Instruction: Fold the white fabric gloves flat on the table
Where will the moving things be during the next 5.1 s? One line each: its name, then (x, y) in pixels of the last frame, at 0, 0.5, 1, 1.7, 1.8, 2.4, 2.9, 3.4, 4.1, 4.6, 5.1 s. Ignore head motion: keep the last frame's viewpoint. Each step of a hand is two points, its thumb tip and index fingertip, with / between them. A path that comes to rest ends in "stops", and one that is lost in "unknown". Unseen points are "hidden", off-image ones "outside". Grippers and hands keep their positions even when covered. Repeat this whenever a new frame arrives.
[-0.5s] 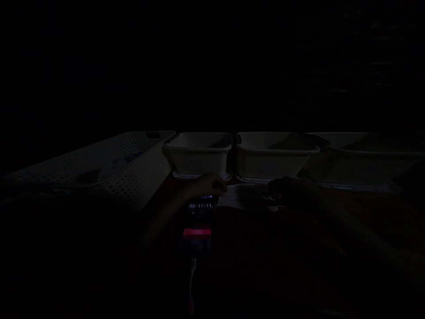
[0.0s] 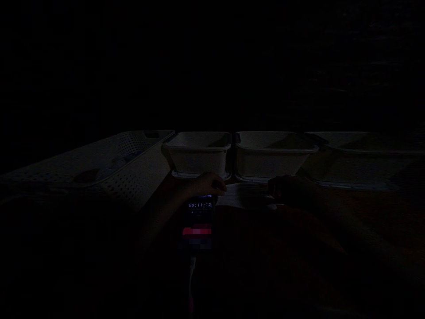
left hand: (225, 194)/(227, 191) (225, 194)/(227, 191) (224, 195)/(227, 191) (224, 195)/(226, 191) (224, 195)/(226, 191) (224, 195)/(226, 191) (224, 195)/(227, 191) (224, 195)/(227, 191) (224, 193)/(225, 189) (222, 189)/(226, 188) (214, 188)/(226, 196)
right hand: (277, 195)/(273, 194) (277, 194)/(275, 193) (269, 189)/(263, 188) (270, 190)/(266, 191) (270, 189)/(266, 191) (270, 188)/(268, 190) (267, 187)/(266, 189) (252, 190)/(249, 185) (262, 188)/(258, 187) (245, 190)/(248, 192) (243, 190)/(248, 192)

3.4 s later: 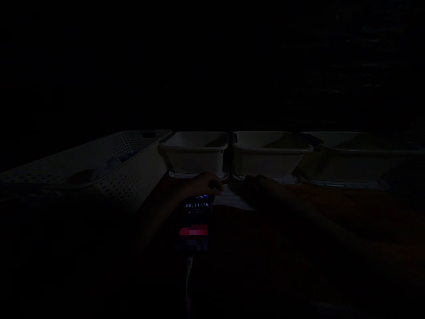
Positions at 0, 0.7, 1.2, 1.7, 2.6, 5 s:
left hand: (222, 195)/(224, 191) (221, 193)/(223, 189) (220, 189)/(223, 188) (211, 188)/(223, 196) stops
right hand: (249, 190)/(246, 185) (259, 188)/(255, 186) (242, 190)/(245, 192) (240, 190)/(246, 192) (259, 193)/(253, 191) unknown

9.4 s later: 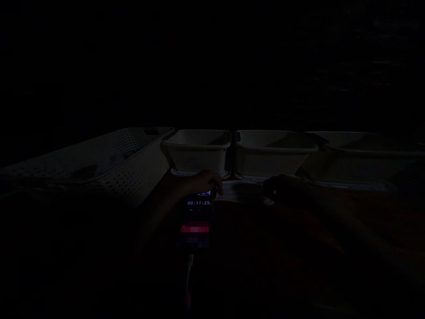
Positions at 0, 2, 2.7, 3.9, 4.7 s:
white fabric glove: (243, 192) (234, 192) (233, 192) (238, 191) (237, 191)
left hand: (214, 186)/(222, 193) (212, 186)/(222, 193) (213, 186)/(223, 193) (221, 195)/(222, 193) (223, 196)/(226, 190)
right hand: (271, 194)/(269, 196) (249, 194)/(249, 195) (246, 196)/(248, 196) (262, 197)/(256, 198) (259, 196)/(252, 192)

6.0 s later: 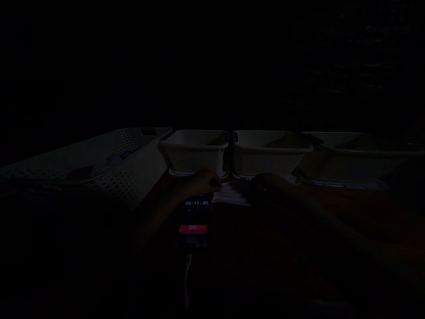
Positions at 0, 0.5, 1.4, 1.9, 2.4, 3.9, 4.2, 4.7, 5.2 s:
right hand: (260, 190)/(253, 188) (261, 190)/(253, 188) (250, 190)/(243, 186) (252, 190)/(245, 187) (255, 190)/(249, 187) (257, 194)/(250, 190) (257, 194)/(250, 192) (259, 188)/(250, 186) (254, 190)/(247, 186)

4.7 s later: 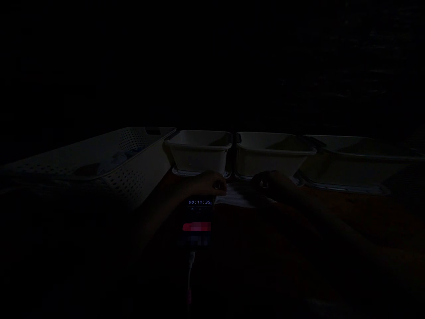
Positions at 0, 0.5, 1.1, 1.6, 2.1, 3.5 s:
right hand: (261, 189)/(253, 187) (256, 191)/(249, 187) (260, 194)/(254, 193) (253, 191)/(248, 189) (252, 192)/(245, 189) (260, 190)/(254, 190)

